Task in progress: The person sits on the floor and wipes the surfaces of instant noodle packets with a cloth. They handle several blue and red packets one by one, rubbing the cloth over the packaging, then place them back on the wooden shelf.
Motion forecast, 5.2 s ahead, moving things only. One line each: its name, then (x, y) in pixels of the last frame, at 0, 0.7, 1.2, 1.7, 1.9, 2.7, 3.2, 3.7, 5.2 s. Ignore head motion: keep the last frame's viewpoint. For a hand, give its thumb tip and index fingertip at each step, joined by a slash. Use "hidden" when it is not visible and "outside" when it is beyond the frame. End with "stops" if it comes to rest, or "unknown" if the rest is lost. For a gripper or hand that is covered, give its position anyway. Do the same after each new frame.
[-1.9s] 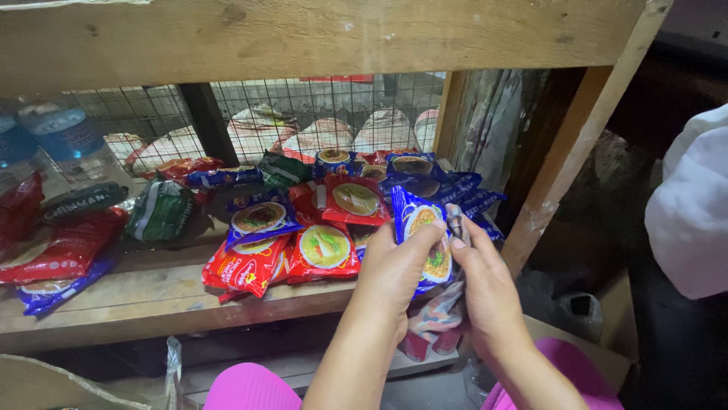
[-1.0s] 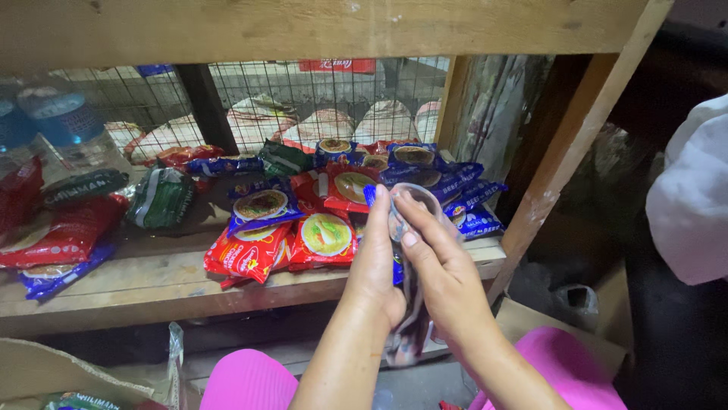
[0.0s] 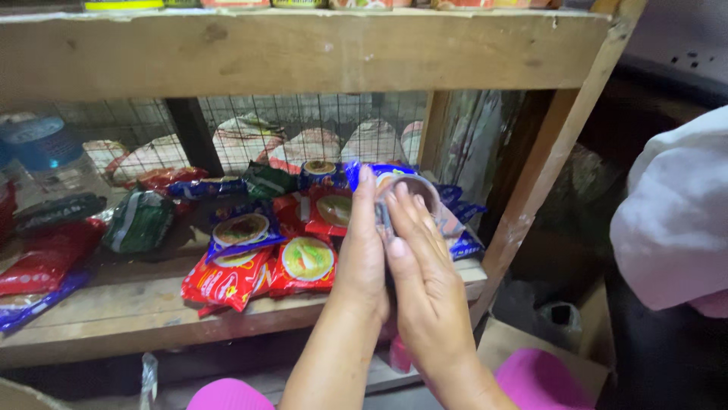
blue instant noodle packet: (381, 188) (412, 156) (441, 205) (392, 177) (398, 182) (367, 203) (396, 204) (390, 225) (407, 235)
pink and grey patterned cloth: (419, 211) (448, 183) (448, 266) (463, 192) (464, 164) (446, 207) (425, 246) (417, 298) (426, 338)
left hand: (360, 173)/(403, 179) (433, 147)/(432, 140) (417, 170)/(437, 149) (408, 163)/(440, 161) (411, 182)/(433, 159) (384, 204)/(418, 188) (368, 187)/(410, 178) (359, 206)/(399, 196) (370, 215)/(381, 219)
right hand: (396, 245)/(393, 201) (443, 187)/(441, 151) (463, 172)/(432, 180) (434, 207)/(427, 167) (437, 172)/(433, 135) (395, 215)/(389, 178) (430, 232)/(424, 200) (416, 216)/(416, 189) (449, 235)/(431, 237)

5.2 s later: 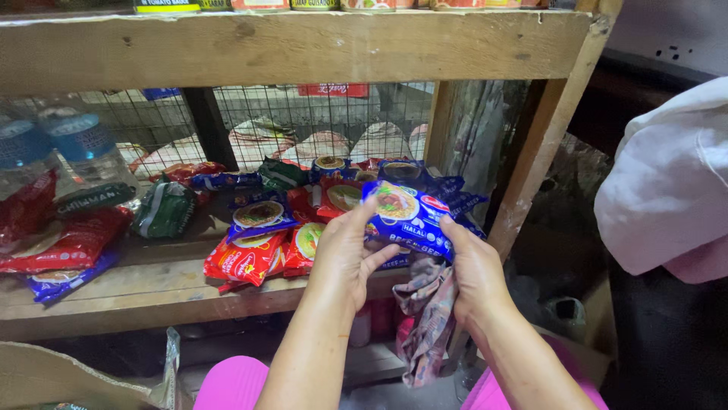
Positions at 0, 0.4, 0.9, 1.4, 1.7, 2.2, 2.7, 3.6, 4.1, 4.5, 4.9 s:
blue instant noodle packet: (407, 219) (394, 214) (406, 223) (369, 218) (384, 224) (383, 228) (399, 216) (413, 173) (439, 217) (407, 192) (421, 189)
pink and grey patterned cloth: (425, 313) (418, 308) (435, 298) (392, 248) (414, 322) (406, 260) (428, 293) (422, 276) (437, 310) (420, 298) (430, 292)
left hand: (373, 198)/(384, 204) (377, 211)/(375, 211) (387, 219)/(350, 208) (351, 191)/(379, 190) (372, 199)/(399, 195) (371, 188)/(397, 189) (388, 180)/(431, 176) (413, 161)/(436, 174) (444, 192)/(459, 180) (396, 178)/(429, 184) (414, 183)/(445, 190)
right hand: (446, 218)/(430, 221) (435, 218)/(426, 223) (433, 208)/(435, 190) (386, 244)/(386, 190) (400, 223)/(416, 181) (408, 225)/(397, 168) (429, 216)/(458, 159) (440, 222)/(434, 180) (468, 209)/(432, 200) (441, 230)/(424, 182) (436, 223)/(424, 192)

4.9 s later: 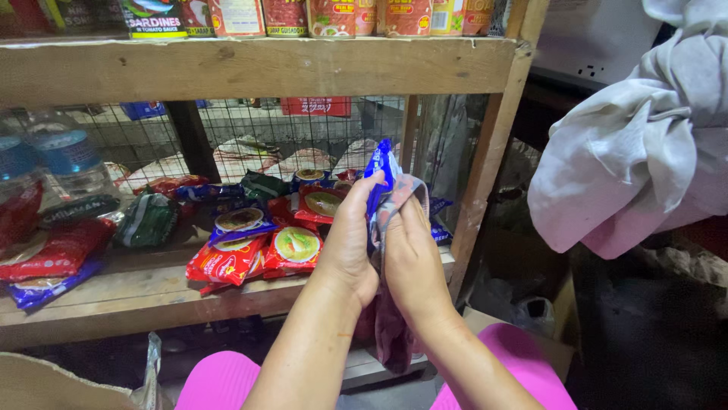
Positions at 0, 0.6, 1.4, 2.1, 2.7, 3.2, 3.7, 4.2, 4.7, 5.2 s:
blue instant noodle packet: (380, 180) (380, 184) (374, 195) (362, 182) (368, 187) (390, 214) (387, 197) (379, 218) (352, 201) (366, 207)
pink and grey patterned cloth: (390, 268) (389, 258) (388, 272) (372, 240) (382, 239) (405, 286) (412, 245) (400, 285) (373, 259) (379, 290)
left hand: (373, 175)/(399, 181) (372, 170)/(403, 177) (362, 172)/(390, 178) (349, 172)/(378, 180) (360, 171)/(391, 178) (386, 178)/(413, 182) (373, 163)/(407, 165) (365, 174)/(393, 180) (340, 176)/(363, 180) (352, 184)/(382, 195)
right hand: (392, 207)/(385, 185) (386, 209)/(386, 184) (393, 212)/(386, 188) (363, 222)/(369, 191) (376, 217)/(376, 190) (425, 202)/(414, 180) (408, 205)/(410, 173) (409, 212)/(394, 188) (383, 223)/(362, 193) (392, 214)/(372, 196)

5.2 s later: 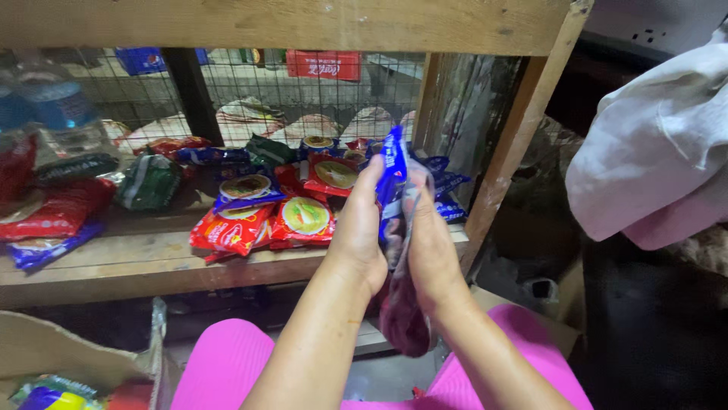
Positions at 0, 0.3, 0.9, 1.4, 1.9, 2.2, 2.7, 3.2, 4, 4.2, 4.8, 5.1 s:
blue instant noodle packet: (391, 182) (401, 170) (414, 199) (386, 201) (363, 188) (354, 174) (377, 176) (360, 172) (374, 167) stops
pink and grey patterned cloth: (402, 273) (390, 279) (416, 279) (435, 248) (401, 186) (378, 197) (399, 208) (386, 191) (399, 198) (394, 196) (395, 194) (396, 200)
left hand: (378, 155)/(410, 169) (372, 171)/(398, 161) (385, 179)/(362, 182) (367, 173)/(366, 168) (350, 169)/(362, 176) (352, 170)/(368, 182) (374, 174)/(381, 173) (368, 174)/(375, 180) (381, 170)/(382, 167) (371, 166)/(378, 165) (374, 171)/(382, 168) (378, 179)/(377, 172)
right hand: (420, 192)/(397, 170) (411, 200)/(403, 177) (475, 193)/(463, 195) (485, 188)/(452, 184) (417, 193)/(392, 187) (383, 193)/(366, 176) (407, 199)/(400, 185) (388, 195)/(379, 178) (396, 205)/(403, 185) (387, 207)/(392, 187) (378, 212)/(398, 183) (386, 216)/(398, 191)

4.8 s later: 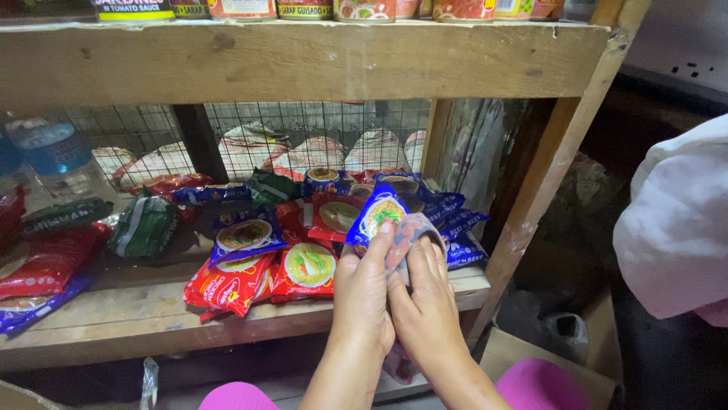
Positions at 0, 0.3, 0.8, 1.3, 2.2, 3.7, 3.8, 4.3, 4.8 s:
blue instant noodle packet: (381, 221) (382, 221) (401, 227) (411, 235) (397, 275) (393, 266) (384, 265) (373, 237) (397, 276)
pink and grey patterned cloth: (407, 248) (408, 254) (421, 312) (436, 313) (458, 295) (436, 237) (423, 236) (401, 237) (432, 354)
left hand: (383, 227)/(392, 220) (388, 235)/(386, 224) (399, 240)/(406, 222) (394, 243)/(406, 229) (383, 242)/(401, 252) (376, 218)/(400, 202) (370, 213)/(403, 204) (358, 219)/(394, 216) (373, 228)/(408, 242)
right hand: (388, 271)/(410, 234) (397, 273)/(409, 242) (452, 246)/(424, 243) (477, 240)/(456, 242) (473, 235)/(464, 248) (415, 250)/(420, 219) (404, 255)/(414, 223) (381, 271)/(384, 234) (430, 255)/(418, 253)

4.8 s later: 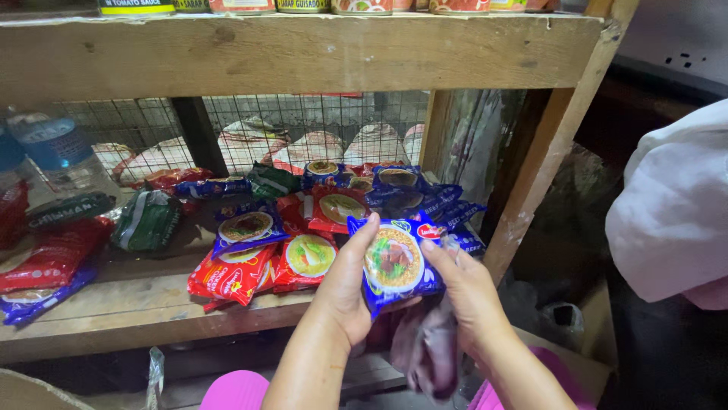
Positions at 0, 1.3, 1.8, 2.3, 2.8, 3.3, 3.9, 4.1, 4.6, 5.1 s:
blue instant noodle packet: (396, 261) (405, 213) stops
pink and grey patterned cloth: (430, 342) (392, 289) (396, 298) (401, 305) (385, 285) (401, 277) (387, 303) (381, 300) (411, 286) (406, 274)
left hand: (373, 218)/(407, 233) (380, 231)/(382, 241) (387, 227)/(394, 244) (392, 238)/(408, 252) (357, 203)/(398, 206) (352, 201)/(394, 205) (369, 218)/(388, 232) (380, 225)/(403, 237) (398, 280)/(392, 284) (327, 253)/(325, 270)
right hand: (428, 245)/(417, 243) (421, 241)/(416, 237) (432, 229)/(413, 227) (436, 233)/(421, 225) (443, 223)/(431, 232) (428, 225)/(401, 228) (429, 246)/(429, 254) (422, 225)/(412, 227) (471, 202)/(463, 203) (498, 207)/(493, 208)

